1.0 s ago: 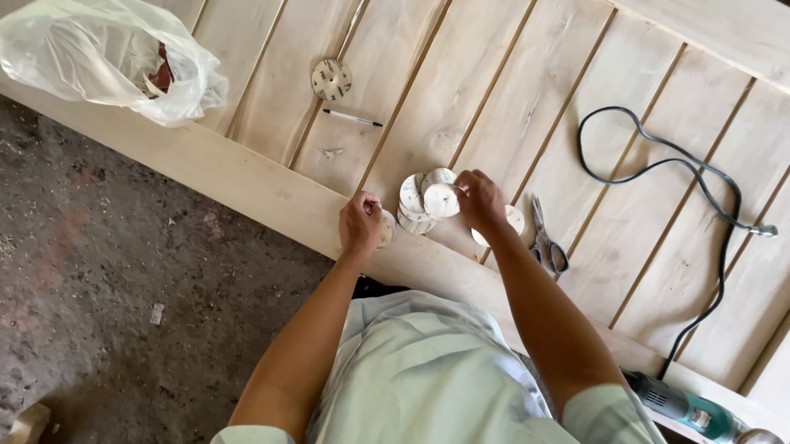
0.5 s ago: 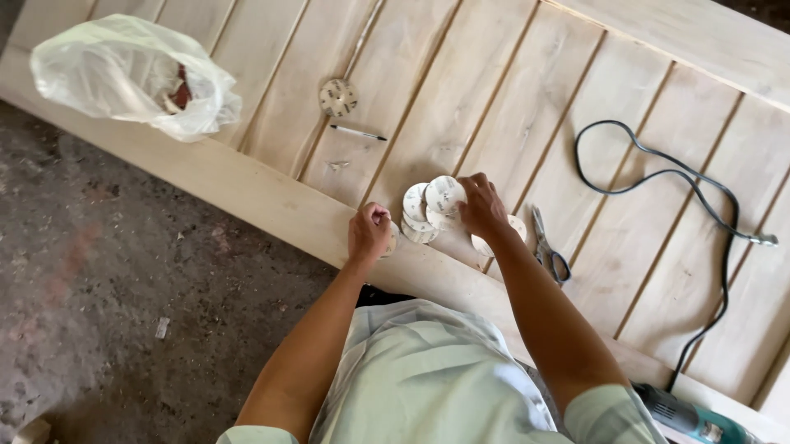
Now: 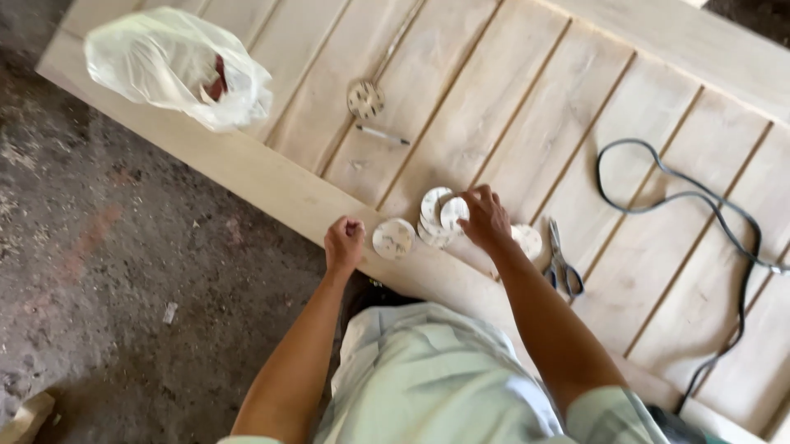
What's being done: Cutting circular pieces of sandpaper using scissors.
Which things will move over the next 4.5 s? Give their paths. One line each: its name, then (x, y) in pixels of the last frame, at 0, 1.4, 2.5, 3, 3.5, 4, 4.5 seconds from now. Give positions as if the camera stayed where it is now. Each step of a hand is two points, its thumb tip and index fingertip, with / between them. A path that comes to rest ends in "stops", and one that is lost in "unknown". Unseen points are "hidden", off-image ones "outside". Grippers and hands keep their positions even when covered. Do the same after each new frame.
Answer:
round sandpaper disc: (454, 213) (391, 227) hidden hidden hidden hidden hidden
round sandpaper disc: hidden (487, 228) (516, 243) (516, 243) (516, 243) (516, 243) hidden
round sandpaper disc: hidden (438, 201) (419, 225) (385, 233) (385, 233) hidden hidden
round sandpaper disc: hidden hidden hidden (435, 229) (432, 215) (384, 233) hidden
round sandpaper disc: hidden hidden hidden hidden hidden (429, 225) (515, 233)
left hand: (362, 225)/(361, 226) (360, 229)/(362, 231) (397, 185)/(397, 187) (343, 226)/(342, 225) (363, 218)/(364, 221) (365, 224)/(362, 223) (392, 242)/(370, 209)
right hand: (459, 222)/(462, 196) (494, 215)/(498, 210) (453, 220)/(451, 212) (438, 233)/(449, 213) (458, 212)/(459, 209) (434, 233)/(450, 220) (510, 233)/(522, 206)

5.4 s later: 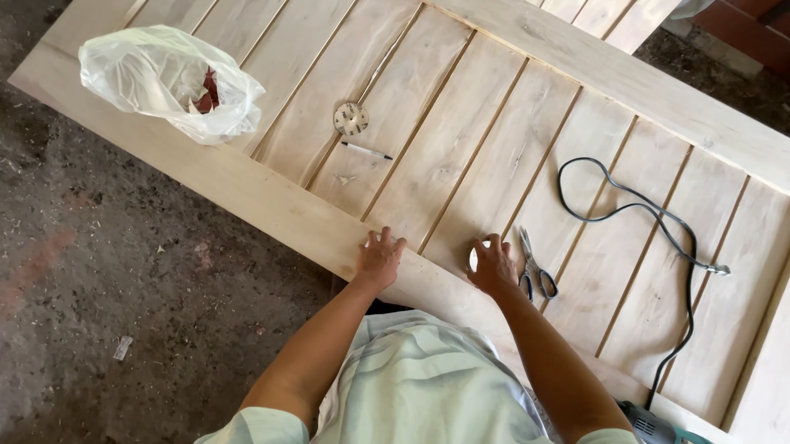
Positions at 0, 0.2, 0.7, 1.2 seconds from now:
stack of round sandpaper discs: (380, 250) (379, 253) (376, 261) (317, 290)
stack of round sandpaper discs: (480, 259) (479, 262) (487, 270) (480, 281)
left hand: (392, 267)/(400, 242) (394, 261)/(401, 246) (390, 272)/(392, 244) (315, 240)/(356, 227)
right hand: (463, 275)/(470, 239) (465, 276)/(470, 241) (469, 278)/(490, 240) (510, 260)/(469, 230)

